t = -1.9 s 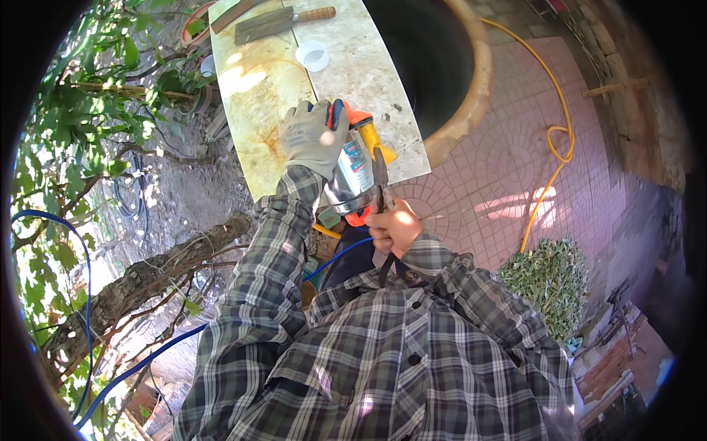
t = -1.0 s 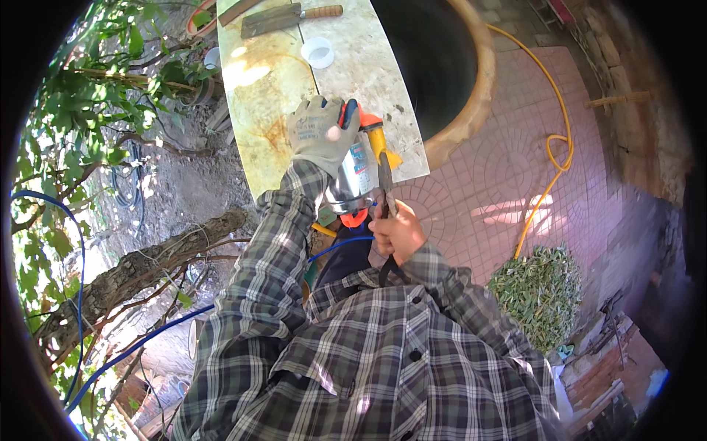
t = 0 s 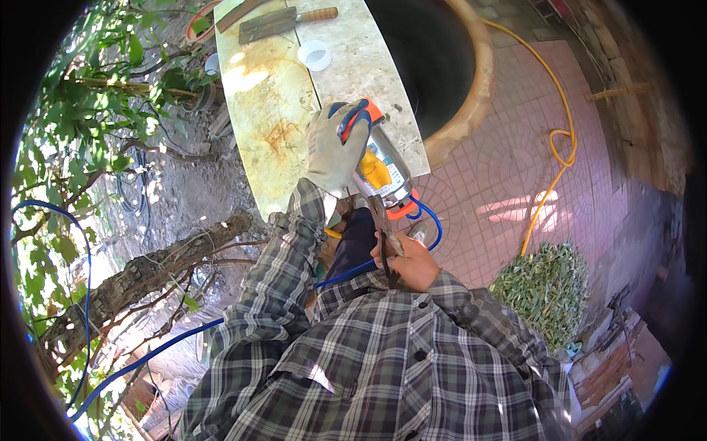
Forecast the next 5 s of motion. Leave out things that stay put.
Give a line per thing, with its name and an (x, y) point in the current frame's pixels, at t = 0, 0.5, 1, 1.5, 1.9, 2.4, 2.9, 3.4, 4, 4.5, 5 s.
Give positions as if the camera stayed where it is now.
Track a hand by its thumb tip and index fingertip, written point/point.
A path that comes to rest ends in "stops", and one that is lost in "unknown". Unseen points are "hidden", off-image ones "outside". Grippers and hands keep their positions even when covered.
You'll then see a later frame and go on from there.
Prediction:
silver and orange water pump with yellow hose stub: (379, 165) (370, 170) (378, 178) (380, 184) (402, 187) (401, 178) (382, 179) (375, 189) (386, 199) (408, 194) (420, 183)
metal pliers: (382, 227) (416, 180) (423, 175) (427, 176) (453, 169) (443, 172) (432, 173) (417, 199) (413, 221) (439, 209) (418, 201)
left hand: (364, 124)/(359, 105) (371, 126)/(363, 103) (389, 129)/(380, 109) (396, 136)/(390, 115) (429, 125)/(417, 124) (422, 127)/(418, 120) (398, 131)/(392, 113) (390, 148)/(380, 115) (398, 163)/(397, 134) (445, 137)/(429, 141) (448, 132)/(431, 137)
right hand: (391, 262)/(377, 241) (447, 203)/(425, 175) (459, 184)/(445, 174) (458, 173)/(454, 173) (486, 170)/(484, 170) (471, 182)/(475, 178) (456, 202)/(466, 184) (441, 215)/(424, 214) (423, 241)/(405, 242) (435, 231)/(429, 226) (382, 210)/(389, 205)

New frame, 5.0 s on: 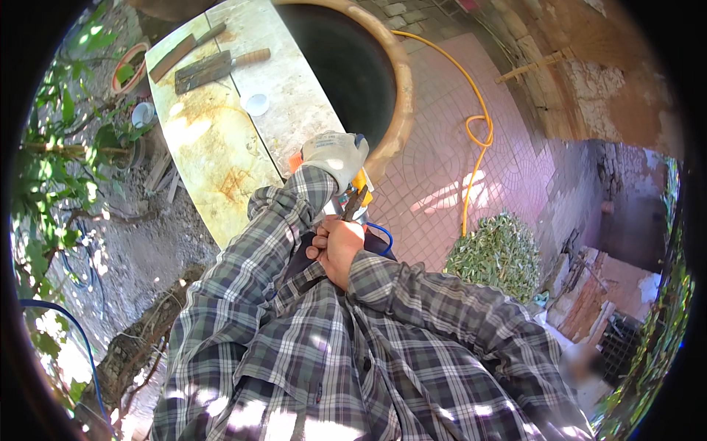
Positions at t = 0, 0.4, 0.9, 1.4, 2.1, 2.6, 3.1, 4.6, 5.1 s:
silver and orange water pump with yellow hose stub: (349, 194) (337, 193) (341, 190) (326, 192) (323, 195) (327, 196) (343, 199) (351, 197) (345, 195)
metal pliers: (351, 209) (337, 214) (338, 214) (379, 204) (355, 194) (358, 198) (381, 187) (358, 214) (347, 214)
left hand: (365, 144)/(351, 152) (348, 141)/(342, 148) (348, 141)/(342, 133) (323, 150)/(319, 140) (323, 155)/(315, 144) (324, 154)/(318, 151) (347, 137)/(336, 143) (358, 145)/(350, 150) (351, 144)/(349, 145)
right hand: (322, 225)/(327, 219) (304, 227)/(308, 220) (311, 234)/(313, 226) (394, 230)/(375, 213) (379, 187)/(355, 185) (373, 198)/(371, 191) (405, 189)/(406, 188) (326, 239)/(329, 232) (311, 230)/(311, 231)

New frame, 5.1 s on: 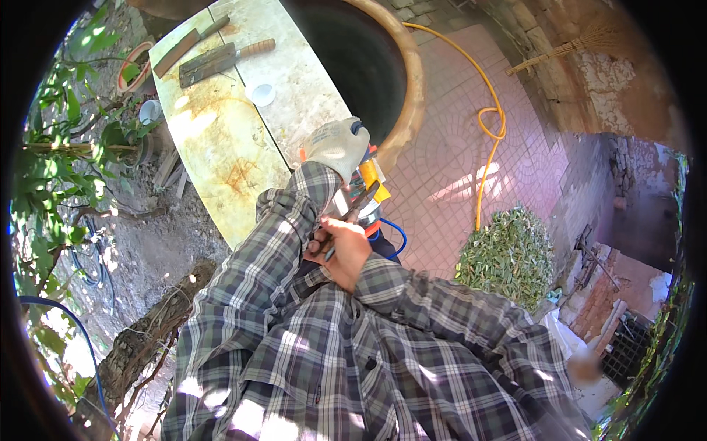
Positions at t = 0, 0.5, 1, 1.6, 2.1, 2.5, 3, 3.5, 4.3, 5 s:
silver and orange water pump with yellow hose stub: (356, 187) (349, 188) (342, 191) (342, 191) (343, 192) (345, 199) (330, 191) (342, 198) (341, 189) (341, 185)
metal pliers: (358, 207) (373, 210) (387, 197) (387, 196) (386, 199) (386, 209) (340, 227) (349, 228) (348, 220) (384, 219)
left hand: (362, 135)/(359, 136) (343, 138)/(342, 137) (335, 142)/(330, 136) (335, 144)/(334, 136) (344, 141)/(341, 137) (354, 138)/(352, 147) (328, 149)/(327, 142) (356, 163)/(351, 147) (335, 151)/(326, 137) (359, 136)/(344, 131)
right hand: (321, 224)/(321, 225) (385, 269)/(355, 242) (418, 207)/(388, 192) (415, 195)/(384, 184) (408, 202)/(404, 197) (406, 239)/(416, 234) (352, 236)/(326, 233) (340, 258)/(337, 244) (346, 253)/(344, 242) (397, 250)/(378, 245)

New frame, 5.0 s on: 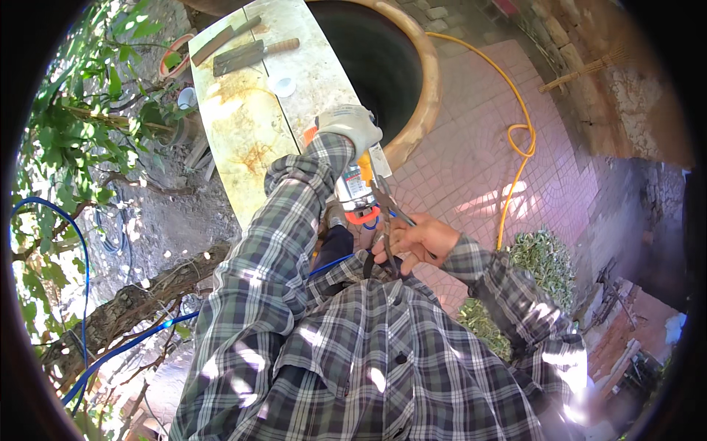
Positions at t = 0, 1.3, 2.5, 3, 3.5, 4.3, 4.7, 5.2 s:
metal pliers: (388, 209) (386, 186) (395, 203) (394, 209) (374, 211) (380, 193) (392, 198) (388, 199)
left hand: (374, 130)/(361, 126) (366, 139)/(363, 132) (363, 155)/(368, 130) (368, 153)/(372, 128) (366, 153)/(370, 129) (378, 156)/(380, 132) (374, 158)/(376, 135) (369, 166)/(368, 132)
right hand: (397, 241)/(380, 236) (399, 208)/(401, 204) (394, 216)/(392, 219) (389, 221)/(386, 226) (370, 228)/(363, 232) (365, 194)/(354, 194) (382, 206)/(384, 215) (367, 212)/(371, 215)

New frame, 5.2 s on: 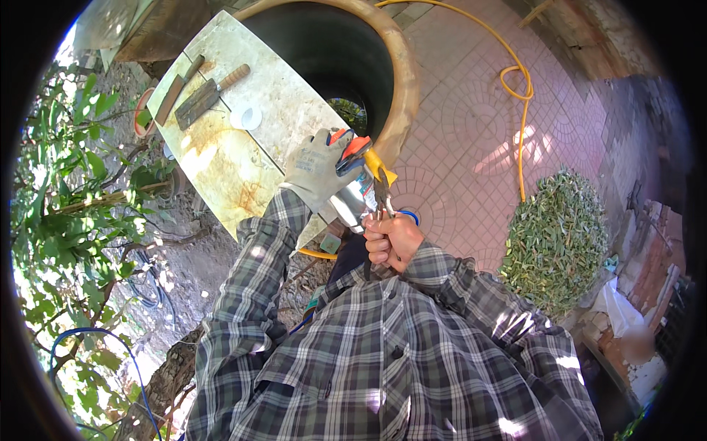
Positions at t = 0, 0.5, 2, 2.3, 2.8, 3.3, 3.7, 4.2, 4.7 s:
silver and orange water pump with yellow hose stub: (353, 192) (356, 185) (327, 199) (328, 203) (332, 212) (325, 214) (322, 216) (324, 219) (339, 213)
metal pliers: (383, 203) (388, 196) (358, 208) (358, 218) (361, 229) (389, 197) (369, 200) (376, 201) (388, 195)
left hand: (355, 172)/(344, 137) (360, 160)/(352, 128) (322, 181)/(308, 151) (318, 194)/(302, 163) (331, 195)/(324, 163) (311, 203)/(307, 170) (315, 202)/(312, 168) (320, 207)/(313, 169) (340, 193)/(335, 155)
right hand: (366, 222)/(371, 224) (381, 211)/(385, 210) (348, 238)/(351, 232) (356, 249)/(354, 240) (385, 265)/(353, 253) (405, 226)/(389, 211) (396, 198)/(368, 183) (396, 197)/(391, 195) (415, 195)/(415, 191)

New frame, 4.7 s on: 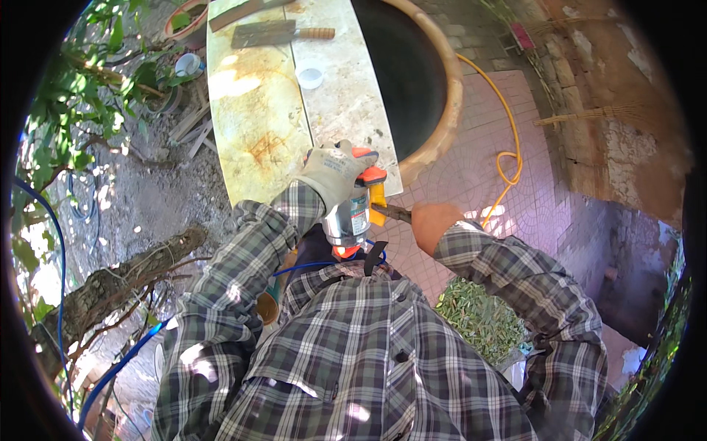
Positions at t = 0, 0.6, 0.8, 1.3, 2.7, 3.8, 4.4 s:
silver and orange water pump with yellow hose stub: (350, 209) (350, 212) (347, 215) (351, 220) (331, 198) (336, 224) (339, 220)
metal pliers: (400, 214) (391, 220) (388, 226) (391, 224) (384, 233) (381, 240) (384, 227)
left hand: (362, 192)/(372, 156) (359, 203)/(368, 173) (355, 200)/(363, 173) (357, 204)/(365, 176) (364, 190)/(367, 168) (343, 212)/(334, 175) (342, 208)/(333, 165)
right hand: (424, 225)/(423, 221) (408, 220)/(402, 217) (413, 237)/(405, 231) (409, 223)/(403, 215) (398, 265)/(387, 266) (408, 255)/(398, 248) (409, 237)/(400, 224)

